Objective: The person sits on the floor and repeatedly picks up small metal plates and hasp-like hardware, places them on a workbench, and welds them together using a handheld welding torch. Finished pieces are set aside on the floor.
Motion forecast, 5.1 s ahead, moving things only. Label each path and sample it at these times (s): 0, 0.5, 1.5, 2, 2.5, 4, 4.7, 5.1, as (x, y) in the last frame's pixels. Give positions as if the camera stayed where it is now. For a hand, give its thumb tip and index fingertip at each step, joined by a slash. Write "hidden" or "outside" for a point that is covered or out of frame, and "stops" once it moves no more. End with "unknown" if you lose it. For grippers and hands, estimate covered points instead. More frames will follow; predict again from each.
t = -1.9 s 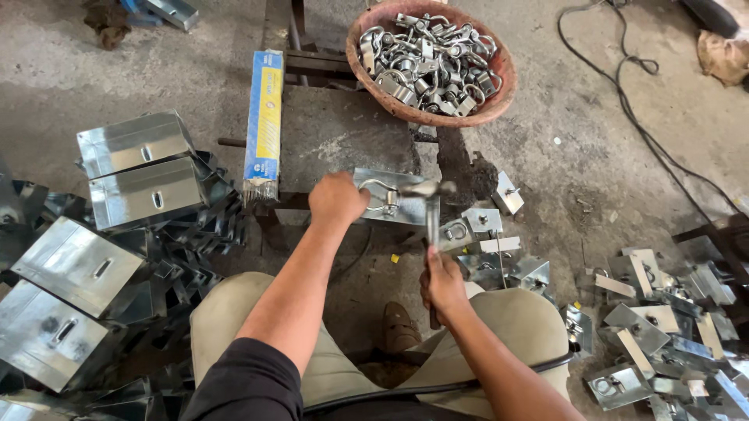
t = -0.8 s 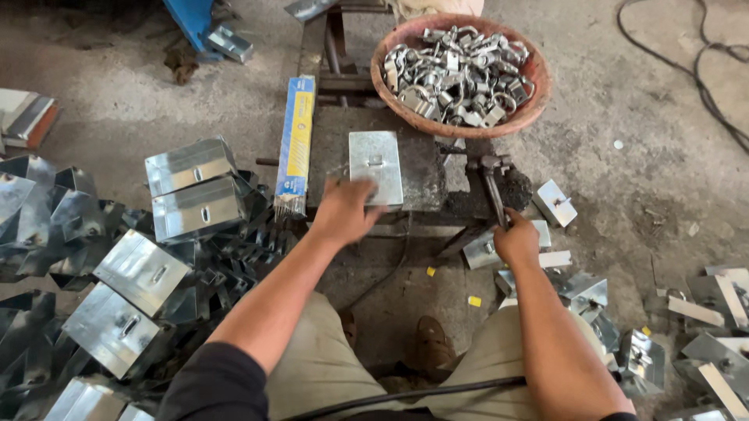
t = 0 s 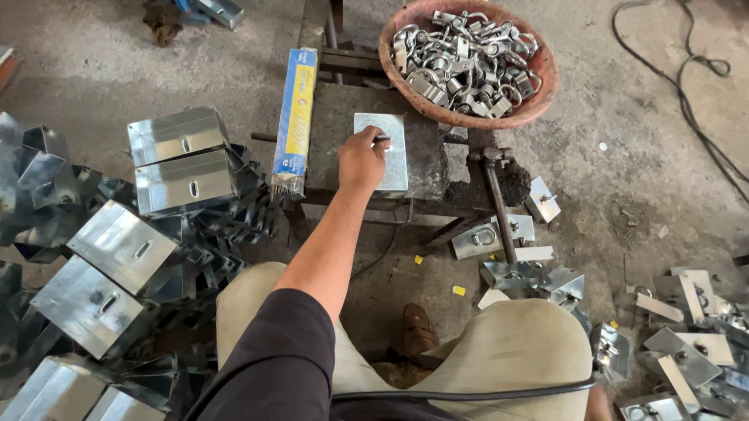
black welding torch with electrode: hidden (617, 306) (623, 271) (527, 275) (504, 270) (510, 264) (518, 269) (527, 243)
left hand: (384, 143)/(381, 137) (380, 140)/(383, 134) (371, 137)/(371, 134) (372, 137)/(373, 133) (372, 135)/(372, 131) (365, 131)/(370, 127) (358, 126)/(354, 122) (402, 188)/(344, 159)
right hand: (667, 340)/(656, 347) (641, 278)/(631, 287) (611, 257)/(628, 256) (495, 273)/(534, 257) (468, 276)/(504, 256) (472, 271)/(507, 249) (535, 255)/(533, 238) (550, 238)/(528, 226)

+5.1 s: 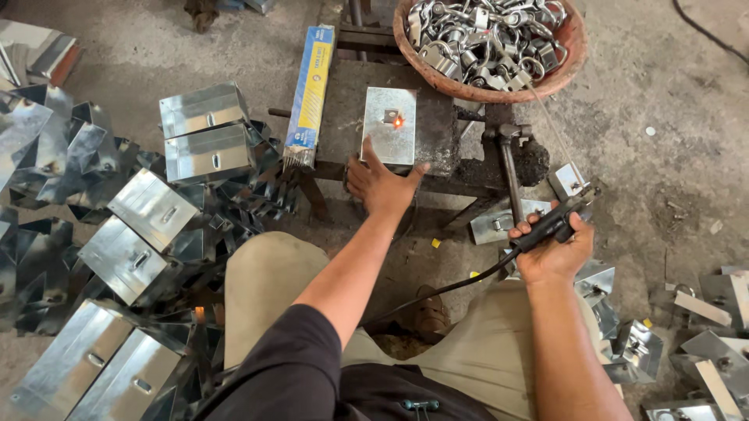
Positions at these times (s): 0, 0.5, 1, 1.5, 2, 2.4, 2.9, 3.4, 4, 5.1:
metal plate with ring hasp: (390, 126) (394, 119) (394, 116) (400, 142) (393, 137) (394, 135) (397, 133) (396, 133) (396, 133) (415, 124)
black welding torch with electrode: (552, 222) (558, 237) (555, 239) (558, 230) (558, 228) (553, 228) (556, 227) (556, 225) (555, 226) (427, 268)
left hand: (421, 166)/(363, 137) (347, 155)/(399, 153) (353, 154)/(394, 153) (355, 168)/(361, 107) (355, 172)/(352, 112) (356, 167)/(355, 107) (358, 167)/(358, 105) (359, 167)/(356, 106) (359, 167)/(357, 106) (418, 265)/(414, 247)
right hand: (577, 217)/(554, 205) (587, 223)/(564, 214) (574, 227)/(563, 217) (525, 236)/(562, 213) (528, 237)/(561, 211) (523, 239)/(552, 214) (534, 233)/(551, 212) (536, 233)/(551, 211) (537, 231)/(548, 214) (421, 291)/(446, 245)

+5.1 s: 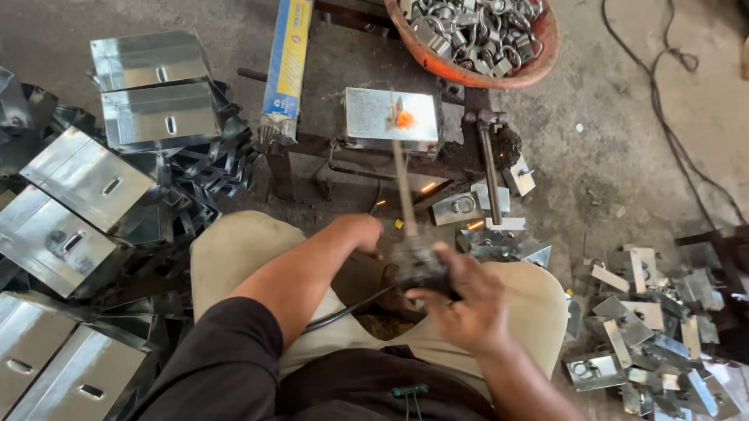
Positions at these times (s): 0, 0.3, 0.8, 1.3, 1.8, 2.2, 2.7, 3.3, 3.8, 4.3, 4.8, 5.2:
metal plate with ring hasp: (391, 117) (391, 117) (391, 117) (391, 117) (391, 117) (391, 117) (391, 117) (391, 117) (375, 127) (399, 117) (654, 266) (690, 366)
black welding torch with electrode: (424, 269) (363, 250) (343, 232) (329, 237) (324, 236) (330, 231) (337, 227) (500, 216) (592, 326) (566, 378) (581, 361) (581, 361)
left hand: (380, 259)/(374, 241) (392, 249)/(389, 232) (396, 248)/(395, 232) (398, 245)/(398, 230) (398, 243)/(399, 230) (398, 242)/(400, 229) (396, 242)/(400, 230) (396, 249)/(397, 222) (345, 159)/(328, 77) (379, 174)/(397, 120) (722, 305)/outside (508, 259)/(525, 227)
right hand: (416, 292)/(445, 247) (369, 275)/(383, 227) (360, 257)/(373, 211) (353, 263)/(360, 217) (349, 260)/(357, 212) (353, 255)/(362, 207) (357, 256)/(366, 206) (505, 220)/(512, 205) (614, 329)/(591, 322) (547, 378)/(535, 380) (537, 385)/(529, 395) (564, 385)/(551, 389)

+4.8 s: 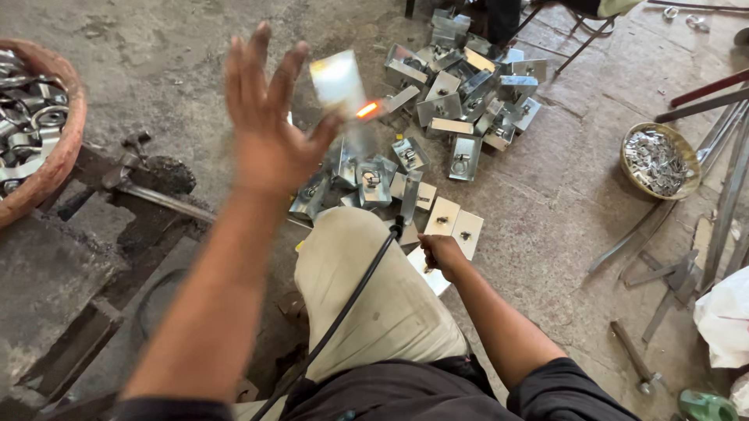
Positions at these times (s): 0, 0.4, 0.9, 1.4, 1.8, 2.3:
metal plate with ring hasp: (343, 94) (452, 105) hidden hidden hidden hidden
left hand: (338, 115)/(301, 47) (254, 247)/(229, 213) outside outside outside outside
right hand: (420, 235)/(425, 247) (426, 216)/(426, 228) (240, 142)/(252, 146) (207, 216)/(221, 221) (182, 229)/(194, 235) (160, 251)/(174, 252)

